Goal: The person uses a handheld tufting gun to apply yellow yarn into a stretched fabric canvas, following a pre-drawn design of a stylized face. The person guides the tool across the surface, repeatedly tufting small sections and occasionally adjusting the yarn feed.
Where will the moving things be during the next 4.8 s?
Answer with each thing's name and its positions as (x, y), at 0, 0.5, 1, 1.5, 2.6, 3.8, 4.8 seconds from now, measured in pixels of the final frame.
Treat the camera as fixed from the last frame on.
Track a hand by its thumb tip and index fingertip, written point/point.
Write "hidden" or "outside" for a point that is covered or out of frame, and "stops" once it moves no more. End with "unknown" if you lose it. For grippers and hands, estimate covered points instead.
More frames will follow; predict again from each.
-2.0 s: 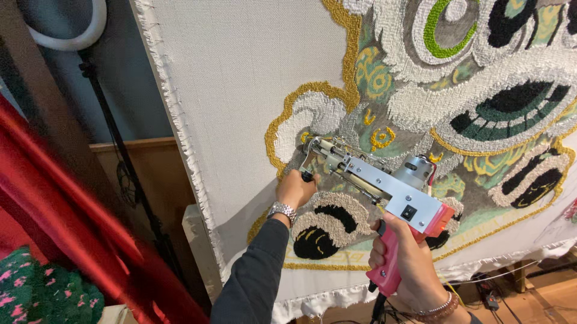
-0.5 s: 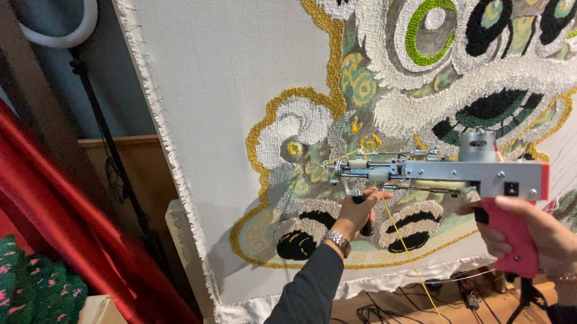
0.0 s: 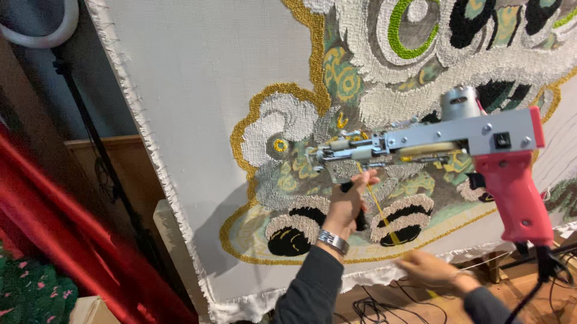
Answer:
pink and silver tufting gun: (442, 137) (375, 154) (359, 207) (336, 205) (367, 187) (393, 185) (361, 187)
yellow yarn strand: (382, 216) (410, 238) (492, 116) (461, 93) (311, 243) (319, 251) (305, 245)
left hand: (367, 176)/(373, 175) (312, 186)/(319, 186) (302, 225)/(308, 220) (285, 226)/(290, 221) (304, 210)/(310, 214) (323, 195)/(323, 199) (307, 180)/(300, 185)
right hand: (379, 259)/(380, 262) (468, 154)/(470, 153) (498, 59)/(512, 55) (490, 86)/(507, 80) (405, 206)/(387, 219) (408, 213)/(398, 224) (354, 220)/(344, 223)

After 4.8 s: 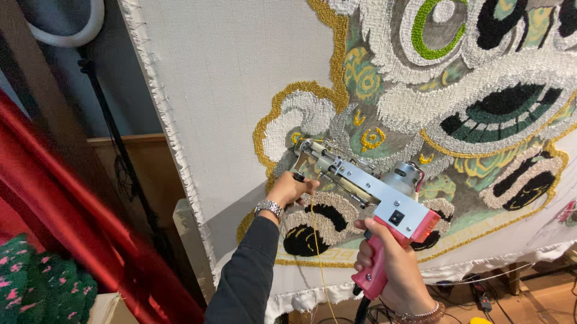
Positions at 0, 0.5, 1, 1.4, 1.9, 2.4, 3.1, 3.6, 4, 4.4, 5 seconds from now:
pink and silver tufting gun: (375, 190) (373, 187) (375, 182) (377, 179) (407, 181) (437, 189) (437, 191) stops
yellow yarn strand: (316, 248) (321, 247) (315, 243) (330, 223) (350, 243) (354, 245) (358, 251) stops
left hand: (319, 182)/(311, 186) (319, 177)/(309, 182) (323, 172)/(319, 177) (324, 170)/(318, 178) (350, 180)/(350, 178) (363, 189)/(361, 190) (301, 149)/(298, 143) (306, 159)/(300, 157) (303, 153)/(301, 151) (307, 156)/(298, 152) (305, 150)/(302, 150)
right hand: (370, 224)/(359, 227) (369, 220)/(363, 228) (372, 219)/(370, 224) (376, 218)/(379, 225) (425, 220)/(411, 219) (458, 232)/(428, 228) (456, 238)/(427, 233) (456, 237)/(426, 229) (457, 238)/(428, 233) (456, 240)/(427, 232) (460, 242)/(430, 235)

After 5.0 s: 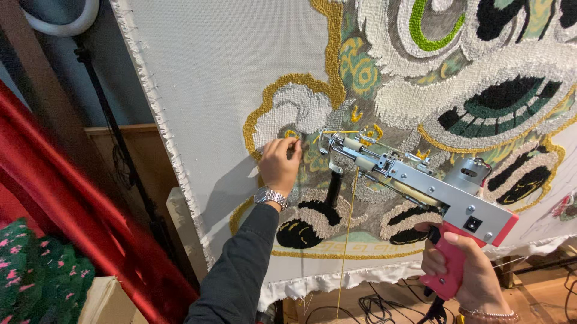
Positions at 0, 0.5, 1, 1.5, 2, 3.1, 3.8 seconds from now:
pink and silver tufting gun: (431, 187) (431, 188) (430, 191) (416, 190) (409, 184) (404, 185) (404, 182)
yellow yarn strand: (346, 245) (344, 246) (342, 246) (335, 247) (329, 248) stops
left hand: (298, 142)/(295, 142) (299, 156)/(291, 155) (311, 172)/(298, 171) (339, 196)/(334, 175) (341, 189)/(344, 193) (337, 187)/(336, 194) (338, 185)/(336, 193)
right hand: (448, 235)/(420, 228) (449, 237)/(419, 231) (448, 238)/(419, 232) (439, 235)/(410, 231) (431, 227)/(405, 226) (426, 227)/(399, 226) (425, 222)/(400, 221)

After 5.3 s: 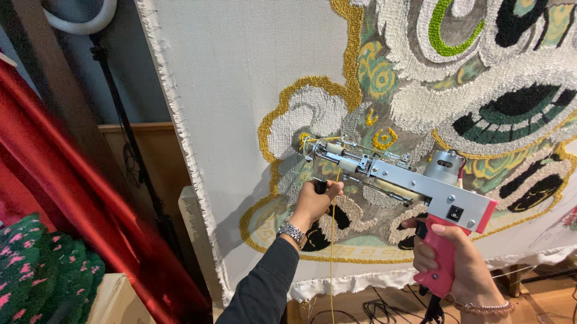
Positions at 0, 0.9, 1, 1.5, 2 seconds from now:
pink and silver tufting gun: (415, 184) (417, 181) (413, 179) (425, 190) (425, 199)
left hand: (342, 184)/(340, 193) (343, 183)/(339, 190) (341, 182)/(337, 189) (349, 190)/(346, 194) (347, 199)/(340, 198)
right hand: (435, 228)/(407, 226) (439, 224)/(409, 222) (437, 222)/(409, 221) (446, 236)/(415, 233) (447, 227)/(439, 235)

